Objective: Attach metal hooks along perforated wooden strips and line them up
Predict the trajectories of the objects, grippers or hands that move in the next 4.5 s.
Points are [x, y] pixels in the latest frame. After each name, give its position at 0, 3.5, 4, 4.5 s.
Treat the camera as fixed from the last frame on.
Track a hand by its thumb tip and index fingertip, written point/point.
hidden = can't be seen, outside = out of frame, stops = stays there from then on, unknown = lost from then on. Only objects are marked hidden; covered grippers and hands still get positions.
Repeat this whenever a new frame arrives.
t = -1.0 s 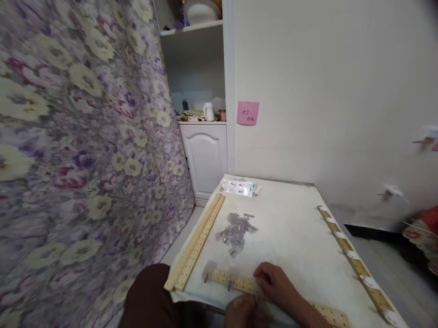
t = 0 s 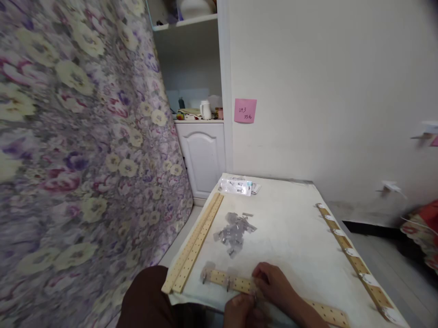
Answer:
metal hook with clear pad: hidden [239, 241] [254, 250] [268, 273]
right hand: [261, 283]/[255, 281] [243, 247]/[240, 245] [257, 249]/[259, 254] [273, 275]/[275, 279]

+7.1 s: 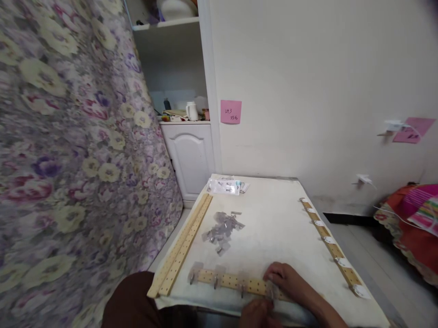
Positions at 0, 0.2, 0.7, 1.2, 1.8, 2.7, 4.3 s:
perforated wooden strip: [257, 287] [257, 287] [257, 287] [257, 287] [257, 287] [257, 287] [248, 277]
metal hook with clear pad: [271, 291] [272, 290] [271, 291] [271, 290] [270, 287] hidden [262, 277]
right hand: [270, 276]/[265, 282] [269, 275]/[265, 281] [270, 276]/[266, 281] [269, 277]/[263, 277] [274, 285]/[267, 279] [280, 277]/[275, 273] [278, 287]/[273, 273]

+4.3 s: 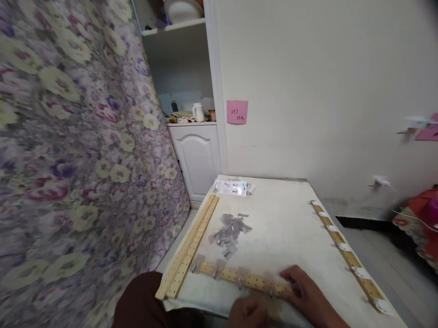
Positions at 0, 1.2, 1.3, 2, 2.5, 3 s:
metal hook with clear pad: hidden [274, 266] [279, 271] [283, 280] [284, 277] [301, 273]
left hand: [265, 305]/[263, 321] [267, 265]/[271, 271] [275, 272]/[279, 280] [274, 275]/[282, 281] [274, 280]/[279, 280] [296, 297]/[287, 291]
right hand: [289, 295]/[283, 280] [287, 263]/[280, 267] [285, 268]/[280, 267] [285, 273]/[283, 275] [286, 274]/[283, 267] [301, 266]/[296, 260]

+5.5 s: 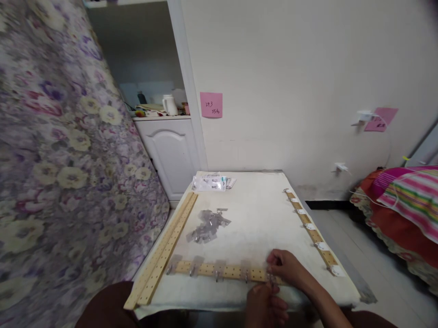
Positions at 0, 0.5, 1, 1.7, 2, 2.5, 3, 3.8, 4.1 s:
metal hook with clear pad: hidden hidden hidden hidden [226, 222] [227, 219] [247, 230] [280, 267] [292, 277]
right hand: [272, 271]/[270, 267] [272, 272]/[271, 267] [272, 271]/[267, 264] [276, 249]/[273, 248] [275, 247]/[273, 248] [281, 241]/[278, 241] [277, 242]/[275, 241] [278, 256]/[279, 259] [287, 259]/[291, 266]

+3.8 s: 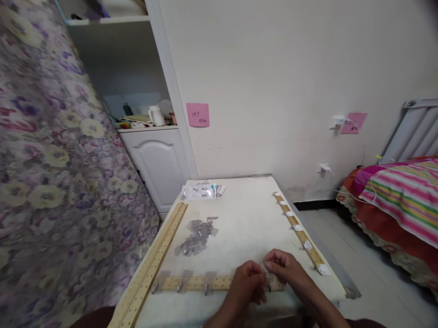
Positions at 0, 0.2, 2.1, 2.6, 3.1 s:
metal hook with clear pad: [268, 274] [280, 283] stops
left hand: [265, 278]/[263, 276] [280, 286]/[282, 291] [289, 294]/[294, 296] [289, 296]/[294, 301] [289, 298]/[291, 301]
right hand: [265, 262]/[267, 266] [274, 265]/[279, 271] [281, 277]/[281, 273] [280, 273]/[279, 271] [283, 267]/[280, 265]

